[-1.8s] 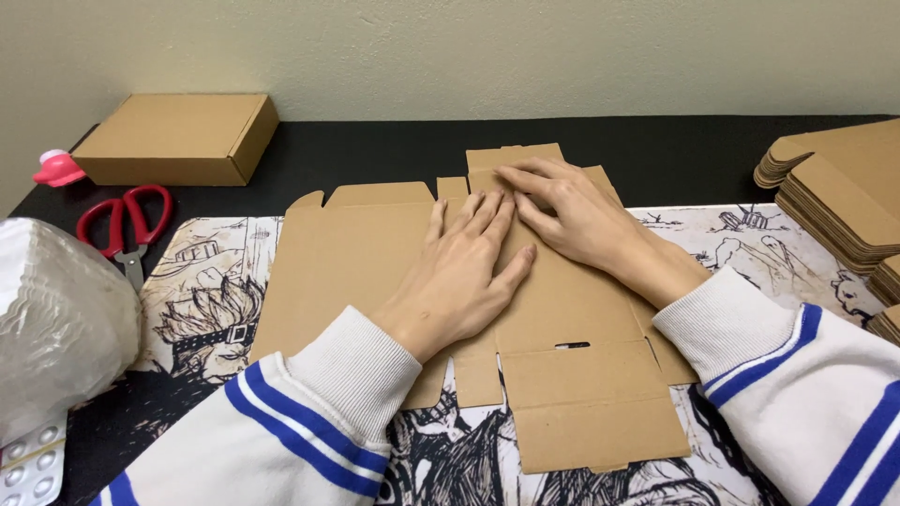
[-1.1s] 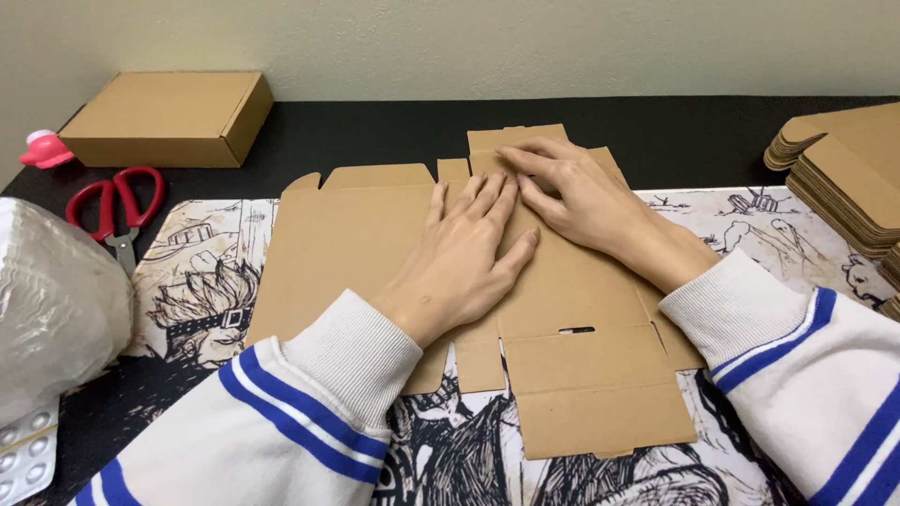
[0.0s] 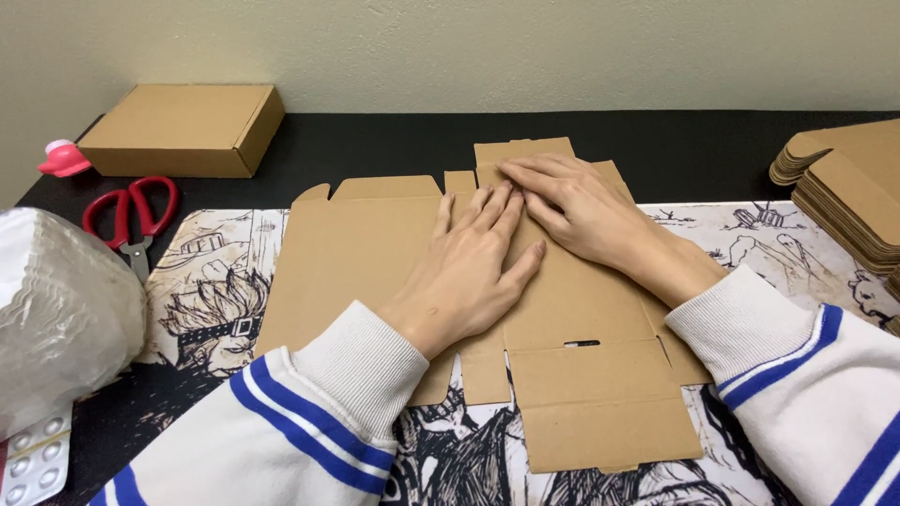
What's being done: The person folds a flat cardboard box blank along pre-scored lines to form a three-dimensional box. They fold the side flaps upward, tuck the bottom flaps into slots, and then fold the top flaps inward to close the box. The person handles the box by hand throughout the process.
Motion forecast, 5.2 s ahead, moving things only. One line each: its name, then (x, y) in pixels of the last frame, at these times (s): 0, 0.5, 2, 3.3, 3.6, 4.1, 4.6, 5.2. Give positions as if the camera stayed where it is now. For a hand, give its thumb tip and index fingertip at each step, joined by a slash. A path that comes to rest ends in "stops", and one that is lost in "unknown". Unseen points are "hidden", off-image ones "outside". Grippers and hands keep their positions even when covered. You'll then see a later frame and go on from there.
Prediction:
flat brown cardboard box blank: (477, 284) (477, 284) (477, 284) (477, 284) (477, 284) (485, 271) outside (584, 21)
left hand: (544, 247)/(520, 194) (543, 247)/(520, 192) (542, 245)/(517, 190) (529, 236)/(507, 190) (528, 228)/(508, 191) (536, 168)/(524, 148) outside (521, 236)/(510, 231)
right hand: (528, 195)/(501, 168) (527, 196)/(498, 169) (664, 363)/(573, 195) (620, 274)/(606, 174) (631, 205)/(609, 151) (657, 153)/(611, 142) outside (642, 232)/(621, 224)

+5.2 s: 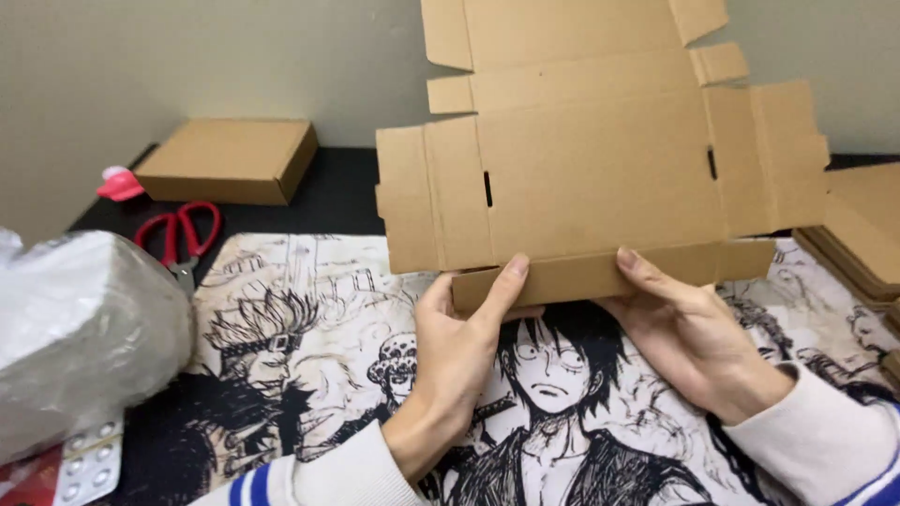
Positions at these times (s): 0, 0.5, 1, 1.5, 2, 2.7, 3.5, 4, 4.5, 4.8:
flat brown cardboard box blank: (577, 82) (564, 95) (546, 77) (508, 97) (525, 81) (522, 77) (515, 118) (521, 122) (517, 102) (515, 97)
left hand: (520, 264)/(511, 258) (530, 273)/(524, 274) (535, 251)/(523, 302) (490, 259)/(501, 292) (495, 263)/(510, 314) (489, 262)/(506, 311) (491, 257)/(508, 277) (490, 261)/(530, 309) (511, 278)/(537, 351) (506, 273)/(548, 330)
right hand: (630, 262)/(612, 254) (614, 250)/(588, 230) (602, 262)/(600, 216) (630, 222)/(631, 230) (640, 222)/(652, 243) (639, 225)/(639, 241) (657, 215)/(655, 227) (662, 210)/(651, 223) (679, 198)/(658, 192) (685, 196)/(665, 186)

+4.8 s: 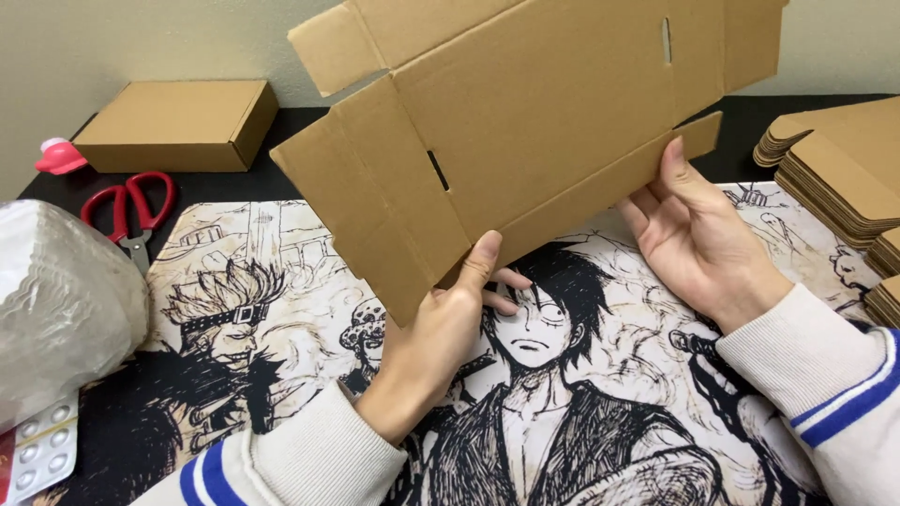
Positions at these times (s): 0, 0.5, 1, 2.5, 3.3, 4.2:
flat brown cardboard box blank: (485, 35) (517, 26) (504, 34) (517, 28) (565, 26) (508, 50)
left hand: (485, 233)/(532, 292) (536, 271)/(538, 263) (532, 263)/(533, 298) (533, 244)/(526, 288) (496, 227)/(501, 260) (534, 250)/(520, 301)
right hand: (671, 144)/(650, 137) (663, 161)/(658, 154) (653, 158)/(635, 150) (630, 178)/(611, 163) (615, 189)/(590, 177) (610, 198)/(604, 174)

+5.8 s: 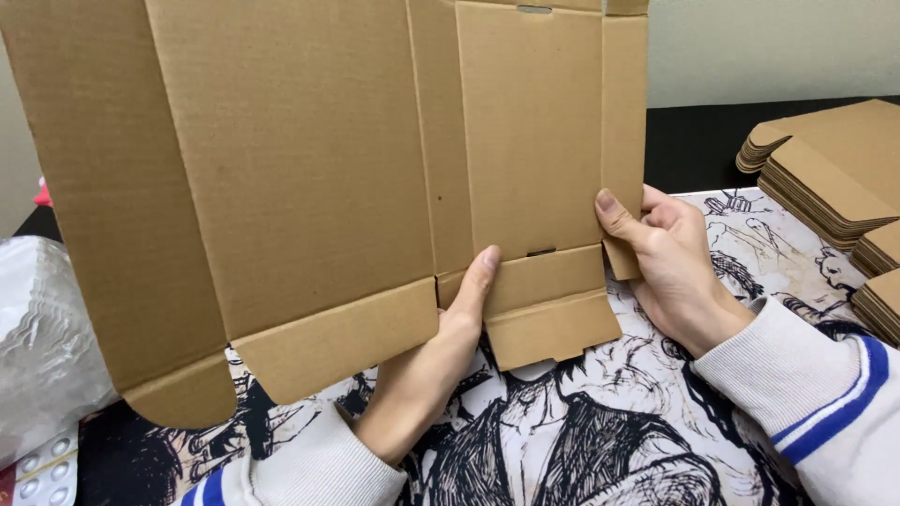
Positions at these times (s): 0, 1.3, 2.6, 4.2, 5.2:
flat brown cardboard box blank: (439, 134) (404, 122) (359, 128) (360, 129) (548, 49)
left hand: (490, 247)/(477, 233) (503, 248)/(469, 229) (489, 236)/(466, 217) (427, 260)/(546, 243) (463, 238)/(464, 231)
right hand: (601, 199)/(588, 187) (576, 191)/(562, 188) (612, 185)/(602, 191) (558, 238)/(565, 241) (649, 166)/(659, 172)

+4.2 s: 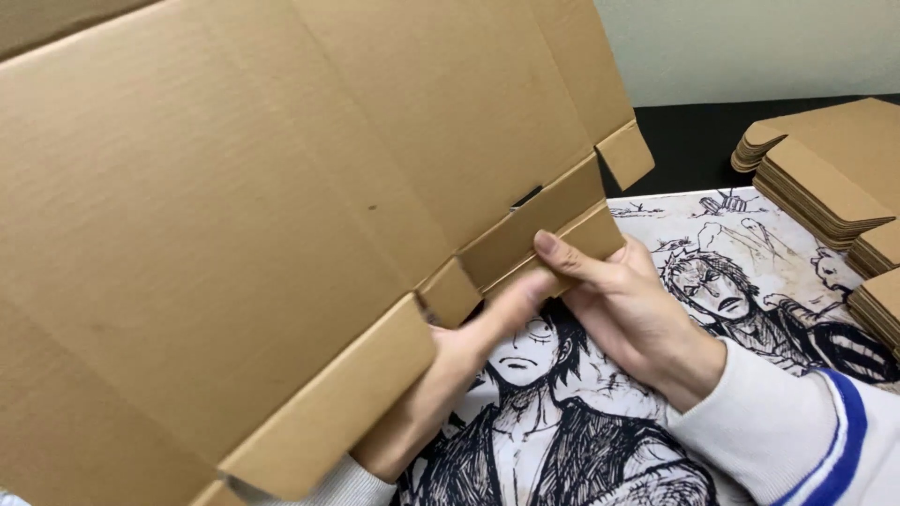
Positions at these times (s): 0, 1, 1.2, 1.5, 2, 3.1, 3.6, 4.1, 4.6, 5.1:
flat brown cardboard box blank: (345, 134) (536, 52) (543, 66) (538, 74) (538, 85) (571, 78) (568, 36) (576, 29) (548, 31) (529, 48)
left hand: (414, 267)/(535, 249) (449, 246)/(451, 238) (480, 255)/(478, 245) (500, 263)/(500, 267) (504, 268)/(506, 278) (510, 272)/(490, 273) (516, 271)/(534, 326) (530, 291)/(531, 332) (544, 299)/(536, 332) (498, 248)/(484, 266)
right hand: (547, 245)/(555, 247) (640, 170)/(650, 176) (661, 161)/(672, 163) (665, 150)/(659, 152) (657, 160)/(689, 159) (589, 200)/(598, 190) (584, 199)/(618, 234) (594, 189)/(615, 175) (587, 194)/(615, 135) (580, 222)/(583, 165)

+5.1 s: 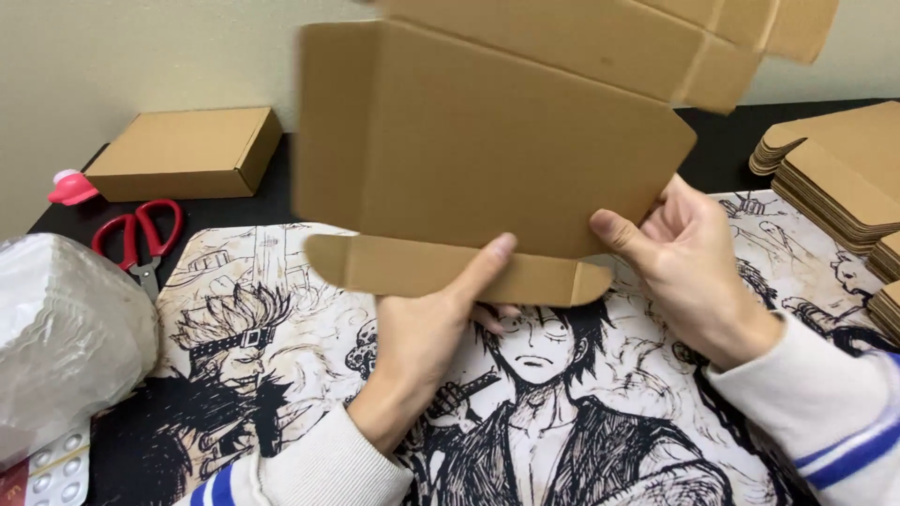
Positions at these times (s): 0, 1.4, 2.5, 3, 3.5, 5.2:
flat brown cardboard box blank: (548, 49) (530, 58) (459, 57) (448, 48) (469, 74) (458, 137)
left hand: (515, 245)/(501, 263) (479, 236)/(493, 286) (522, 255)/(514, 261) (524, 259)/(520, 267) (551, 308)/(550, 278) (499, 252)/(481, 229)
right hand: (596, 220)/(600, 164) (641, 178)/(628, 167) (671, 162)/(638, 155) (669, 164)/(640, 156) (653, 175)/(633, 164) (610, 205)/(593, 172)

